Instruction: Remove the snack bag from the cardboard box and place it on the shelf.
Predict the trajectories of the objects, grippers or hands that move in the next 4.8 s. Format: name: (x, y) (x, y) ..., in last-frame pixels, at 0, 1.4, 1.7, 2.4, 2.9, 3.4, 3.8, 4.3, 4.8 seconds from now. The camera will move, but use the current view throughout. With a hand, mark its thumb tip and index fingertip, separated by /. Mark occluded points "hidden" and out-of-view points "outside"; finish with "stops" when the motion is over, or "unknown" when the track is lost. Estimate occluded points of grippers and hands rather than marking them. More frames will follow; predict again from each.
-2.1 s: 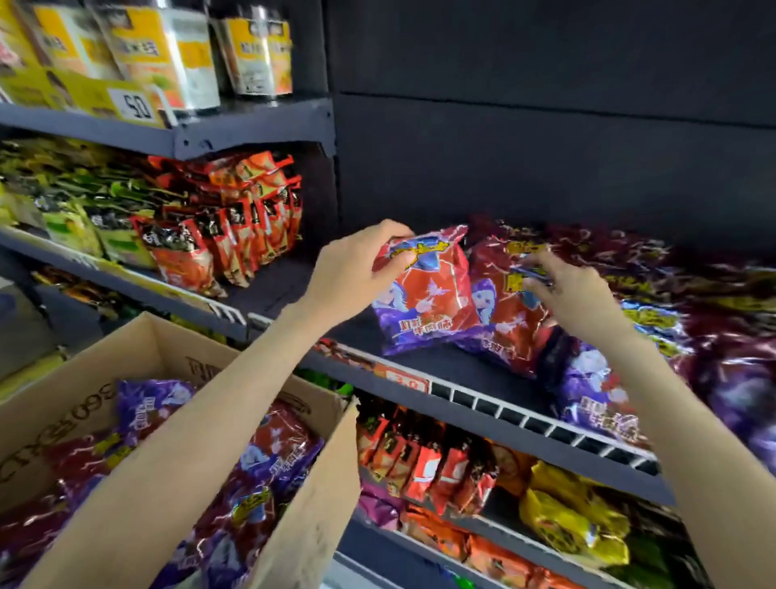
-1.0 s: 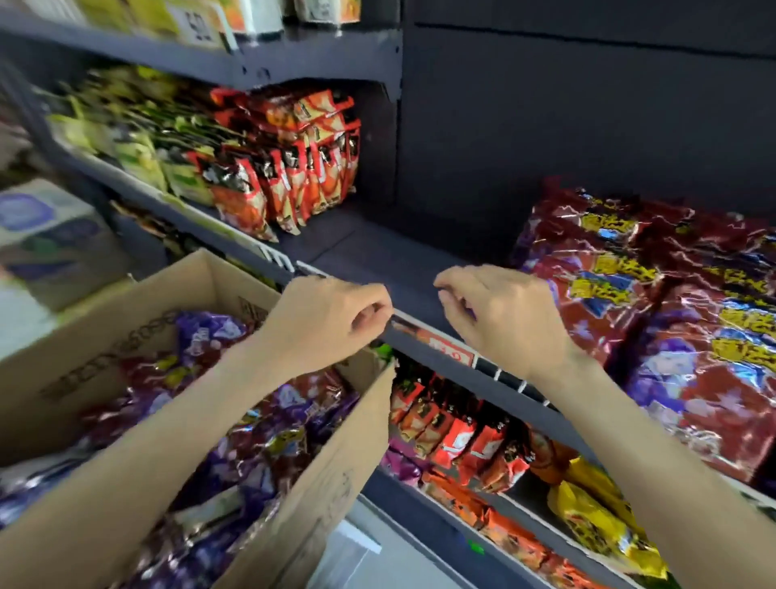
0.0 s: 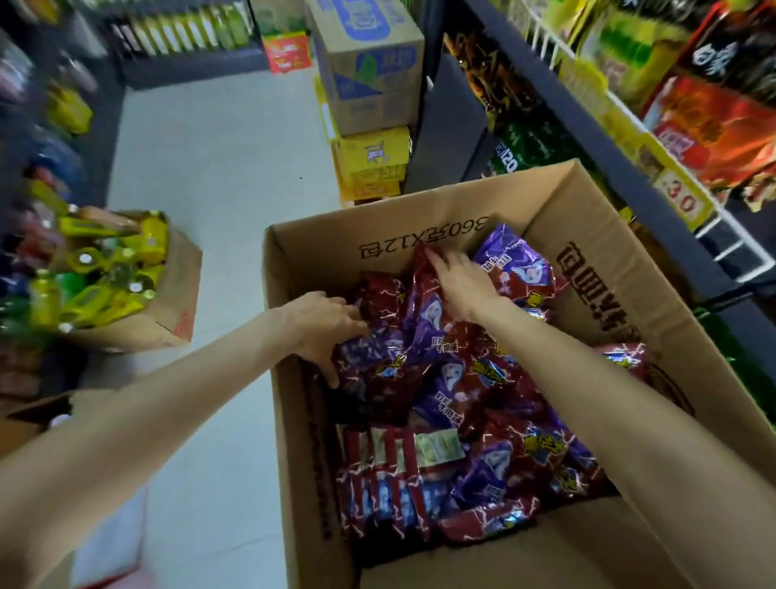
red and purple snack bag: (370, 346) (599, 353) outside outside outside outside outside outside outside
red and purple snack bag: (427, 310) outside outside outside outside outside outside stops
left hand: (345, 382)/(374, 327) (588, 324)/(584, 265) outside outside outside outside unknown
right hand: (449, 300)/(432, 242) outside outside unknown

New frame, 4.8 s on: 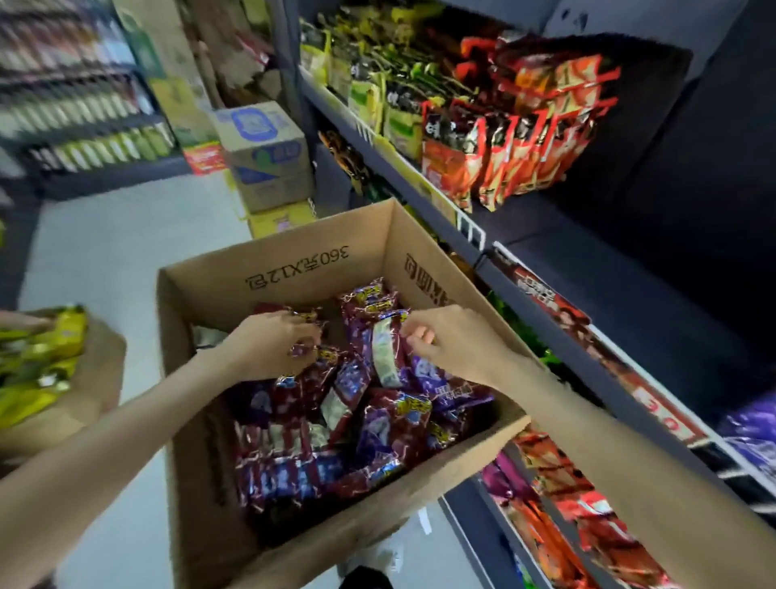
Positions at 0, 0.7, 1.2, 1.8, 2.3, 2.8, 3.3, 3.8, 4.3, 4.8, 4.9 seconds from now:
red and purple snack bag: hidden (289, 339) (285, 346) (304, 313) (368, 278) (631, 230) (719, 234) (738, 255) (771, 265) (766, 254) (766, 254)
red and purple snack bag: (390, 350) (374, 355) (372, 345) (406, 291) (506, 281) outside outside outside outside stops
left hand: (320, 352)/(319, 344) (289, 323)/(289, 299) (287, 321)/(299, 308) (312, 291)/(312, 280) (348, 240)/(348, 244) (665, 163)/(652, 156) outside/(764, 183) outside outside (575, 296)/(557, 300) (478, 314)/(466, 319)
right hand: (406, 332)/(400, 331) (360, 339)/(360, 316) (376, 335)/(366, 325) (412, 252)/(431, 249) (536, 232)/(559, 247) outside outside outside outside (673, 314)/(660, 316) (590, 329)/(577, 330)

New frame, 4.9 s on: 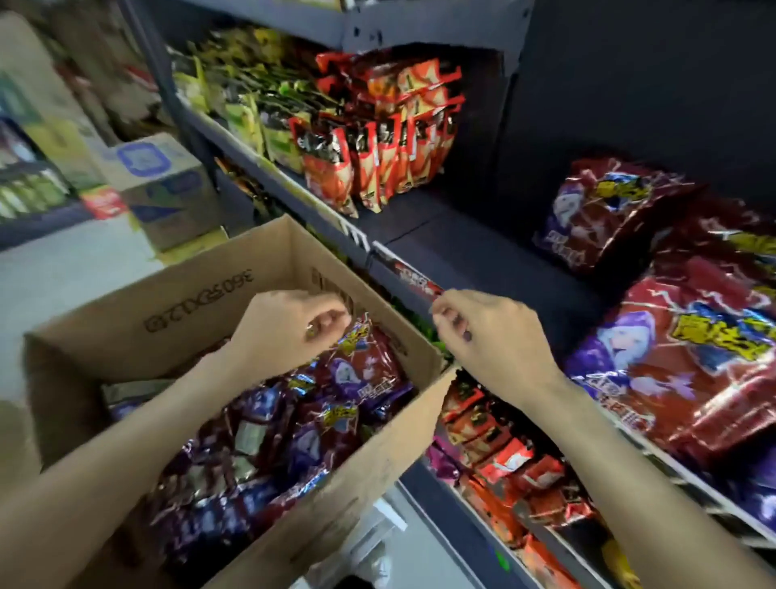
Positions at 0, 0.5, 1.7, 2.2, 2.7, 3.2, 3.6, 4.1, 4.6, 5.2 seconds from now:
red and purple snack bag: (255, 427) (261, 421) (324, 273) (475, 212) (566, 254) (580, 261) (602, 261) stops
red and purple snack bag: (364, 364) (357, 374) (416, 255) (584, 214) (615, 174) (615, 174) (615, 174) hidden hidden hidden
red and purple snack bag: hidden hidden (262, 408) (262, 408) (262, 408) (262, 408) (262, 408) (256, 405) (252, 419) (227, 344)
red and purple snack bag: hidden hidden hidden hidden hidden hidden hidden (343, 362) (338, 363) (333, 334)
left hand: (344, 317)/(340, 324) (249, 403)/(273, 366) (297, 226)/(301, 212) (485, 148)/(480, 142) (624, 252)/(605, 215) (558, 273)/(575, 231) (389, 252)/(379, 268) (266, 389)/(297, 365) (276, 404)/(284, 390) (231, 315)/(230, 320)
right hand: (439, 312)/(433, 314) (338, 344)/(314, 328) (449, 242)/(453, 225) (609, 197)/(622, 168) (607, 193)/(606, 195) (662, 211)/(657, 190) (418, 276)/(419, 279) (340, 339)/(333, 330) (341, 358)/(336, 352) (341, 309)/(348, 292)

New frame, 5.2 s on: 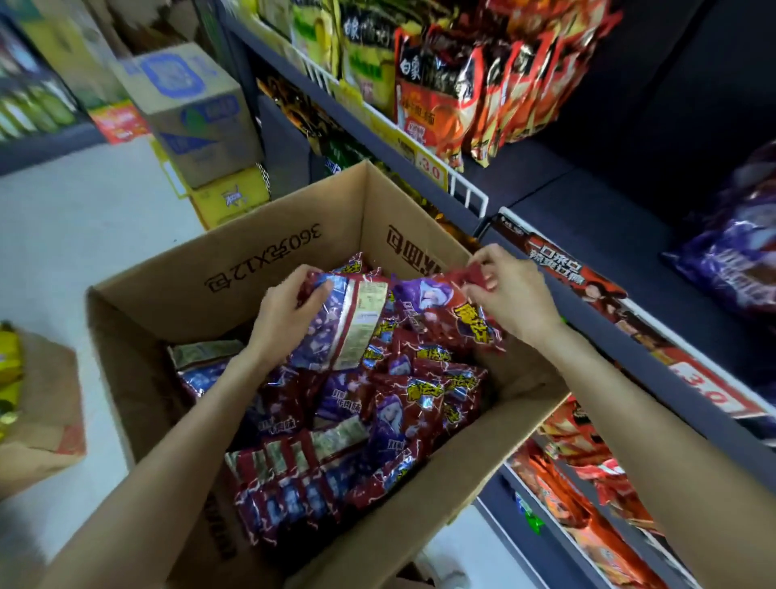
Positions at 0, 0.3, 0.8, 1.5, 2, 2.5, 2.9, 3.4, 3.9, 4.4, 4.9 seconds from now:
red and purple snack bag: (339, 322) (424, 260) (763, 148) outside outside outside outside outside outside outside hidden
red and purple snack bag: (446, 313) (573, 261) outside outside outside outside outside outside outside outside hidden
red and purple snack bag: hidden hidden hidden hidden hidden hidden (355, 287) (358, 293) (359, 287) (381, 247) (663, 202)
red and purple snack bag: hidden hidden hidden hidden hidden hidden (368, 305) (365, 311) (375, 307) (503, 269) outside
left hand: (329, 282)/(325, 287) (394, 182)/(384, 209) (733, 49)/(663, 100) outside (736, 292)/(764, 247) (426, 268)/(424, 270) (313, 310)/(311, 294) (338, 296)/(331, 279) (338, 274)/(338, 269) (349, 181)/(358, 195) (693, 83)/(675, 86)
right hand: (460, 285)/(468, 266) (630, 198)/(620, 177) outside outside outside (478, 280)/(474, 274) (392, 299)/(384, 280) (385, 303)/(387, 289) (399, 298)/(395, 289) (562, 244)/(560, 249) outside

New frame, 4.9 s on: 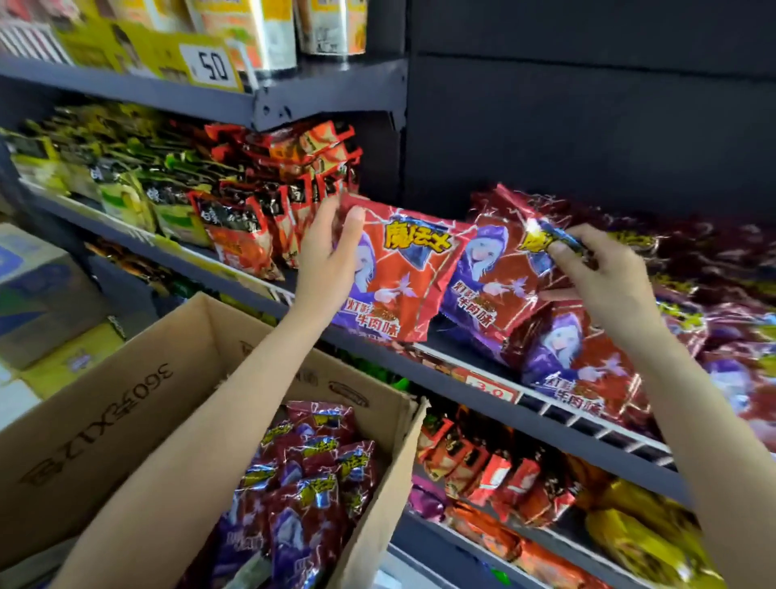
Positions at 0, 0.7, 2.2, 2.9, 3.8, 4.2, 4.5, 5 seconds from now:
red and purple snack bag: (394, 273) (487, 318) stops
red and purple snack bag: (193, 510) (193, 510) (193, 510) (197, 512) (177, 422) (253, 346) (346, 260) (402, 232)
red and purple snack bag: (248, 505) (248, 505) (248, 505) (239, 507) (258, 374) (368, 309) (464, 187) (456, 156)
left hand: (357, 208)/(361, 207) (477, 280)/(465, 252) (195, 424)/(193, 412) (189, 514)/(185, 462) (142, 416)/(118, 386) (240, 338)/(222, 309) (351, 255)/(342, 219) (411, 208)/(407, 183)
right hand: (549, 245)/(545, 247) (512, 292)/(518, 250) (254, 391)/(260, 385) (241, 502)/(236, 442) (272, 361)/(280, 324) (390, 292)/(398, 263) (489, 188)/(505, 162) (469, 155)/(468, 127)

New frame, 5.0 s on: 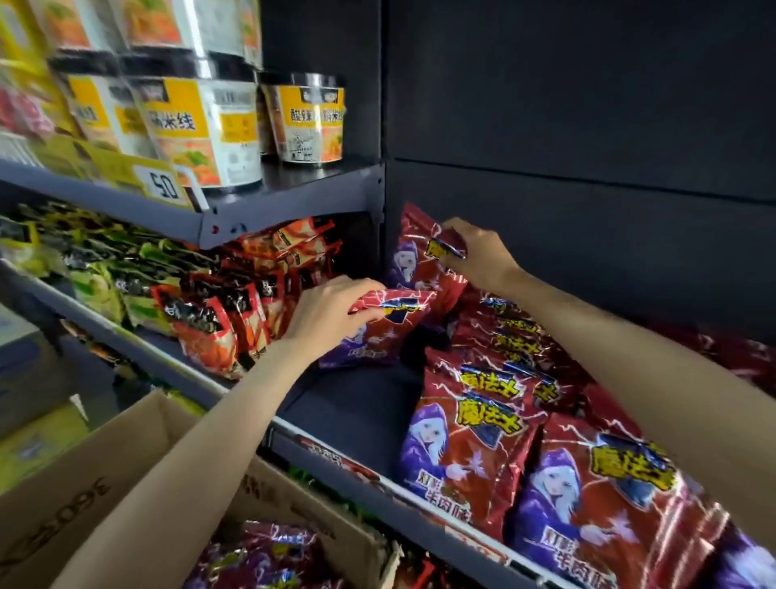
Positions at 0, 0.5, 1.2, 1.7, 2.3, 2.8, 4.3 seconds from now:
red and purple snack bag: (378, 325) (403, 321) (416, 310) (410, 307) (410, 307) hidden hidden
red and purple snack bag: (427, 261) (422, 272) (406, 256) (406, 256) hidden hidden hidden
red and purple snack bag: outside outside outside outside outside outside (118, 561)
left hand: (381, 313)/(377, 286) (389, 286)/(391, 270) (410, 280)/(407, 264) (286, 440)/(289, 432) outside outside/(91, 577) (71, 579)/(61, 568)
right hand: (442, 258)/(440, 231) (424, 272)/(432, 249) (451, 264)/(434, 257) (351, 413)/(342, 400) (171, 569)/(166, 547) (173, 535)/(149, 500) (174, 522)/(177, 510)

